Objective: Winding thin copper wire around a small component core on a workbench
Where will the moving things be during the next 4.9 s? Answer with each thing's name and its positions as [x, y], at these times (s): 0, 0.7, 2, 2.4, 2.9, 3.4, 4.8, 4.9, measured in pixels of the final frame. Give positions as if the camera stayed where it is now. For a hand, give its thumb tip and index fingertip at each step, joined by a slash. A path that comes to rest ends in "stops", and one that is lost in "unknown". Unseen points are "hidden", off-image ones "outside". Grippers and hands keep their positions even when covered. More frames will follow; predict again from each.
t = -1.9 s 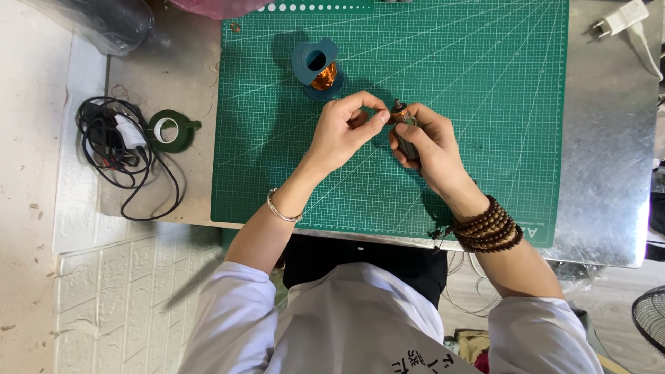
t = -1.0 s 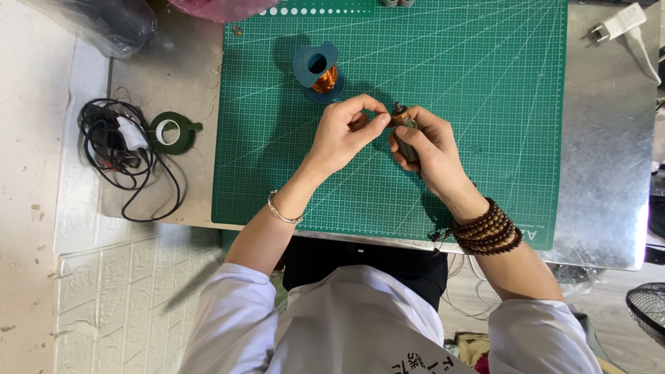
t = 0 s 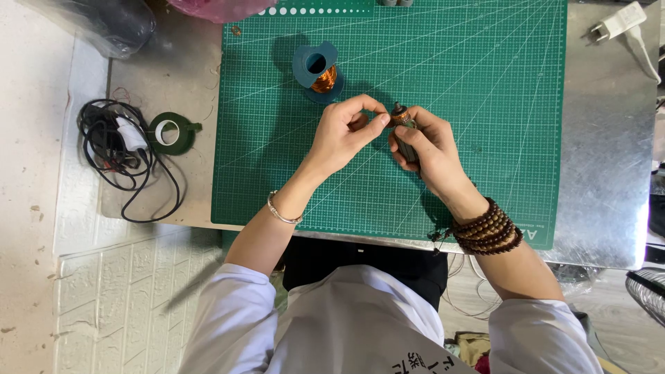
right hand: [398, 127]/[388, 130] [398, 128]/[389, 130] [399, 135]/[395, 118] [406, 129]/[396, 125] [404, 129]/[398, 120] [410, 125]/[399, 119] [415, 119]/[400, 106] [416, 119]/[401, 108]

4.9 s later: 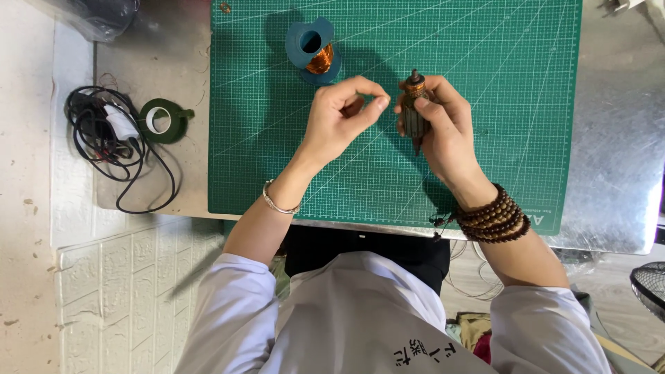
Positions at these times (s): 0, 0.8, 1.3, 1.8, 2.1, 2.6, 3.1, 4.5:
right hand: [418, 101]/[402, 89] [422, 109]/[403, 111] stops

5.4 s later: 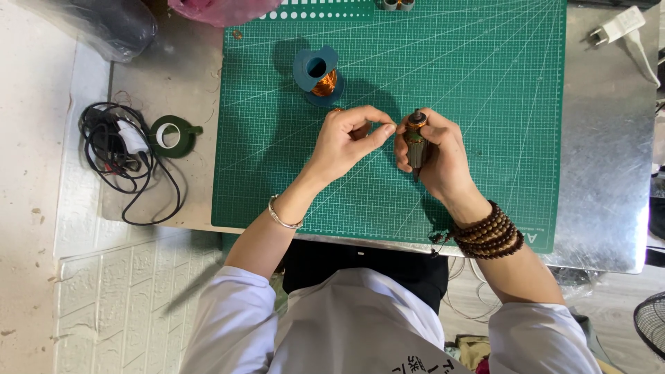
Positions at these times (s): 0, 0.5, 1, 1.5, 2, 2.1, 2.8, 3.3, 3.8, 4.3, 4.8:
right hand: [420, 132]/[398, 131] [421, 133]/[398, 132] [421, 132]/[399, 131] [422, 132]/[398, 132] [411, 133]/[413, 117] [411, 133]/[412, 118] [415, 125]/[403, 128] [416, 126]/[404, 128] stops

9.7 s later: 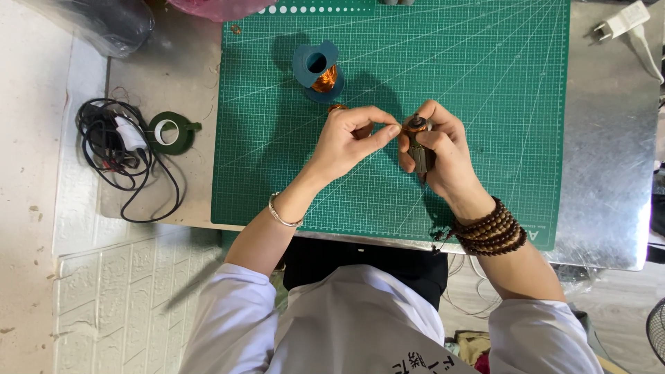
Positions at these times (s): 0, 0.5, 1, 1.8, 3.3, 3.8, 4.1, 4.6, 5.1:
small motor armature with copper windings: [420, 146] [419, 146] [414, 142] [414, 144] [409, 144] [408, 144] [410, 147] [413, 153] [404, 140]
left hand: [397, 131]/[399, 128] [395, 128]/[398, 125] [392, 124]/[395, 121] [398, 131]/[401, 127] [392, 128]/[393, 124] [394, 130]/[398, 116] [397, 129]/[404, 112] [406, 134]/[416, 122] [397, 127]/[400, 112]
right hand: [416, 136]/[412, 131] [412, 136]/[412, 117] [401, 135]/[411, 120] [416, 130]/[408, 119] [406, 132]/[384, 117] [410, 137]/[387, 114] [409, 134]/[385, 100] [416, 138]/[395, 89] [403, 128]/[384, 128]

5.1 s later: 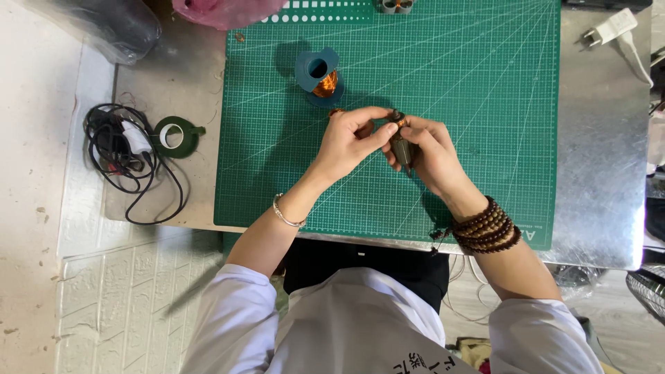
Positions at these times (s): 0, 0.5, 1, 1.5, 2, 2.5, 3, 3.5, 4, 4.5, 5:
left hand: [395, 129]/[398, 115] [398, 134]/[399, 113] [399, 135]/[400, 120] [398, 134]/[399, 121] [398, 131]/[397, 115] [392, 131]/[393, 125] stops
right hand: [402, 130]/[383, 131] [407, 132]/[385, 134] [406, 133]/[383, 132] [407, 134]/[389, 138] [406, 136]/[386, 136] [407, 133]/[386, 133] [405, 136]/[387, 139] [404, 137]/[386, 138] [407, 134]/[392, 130] [407, 136]/[388, 136] [409, 136]/[392, 143]

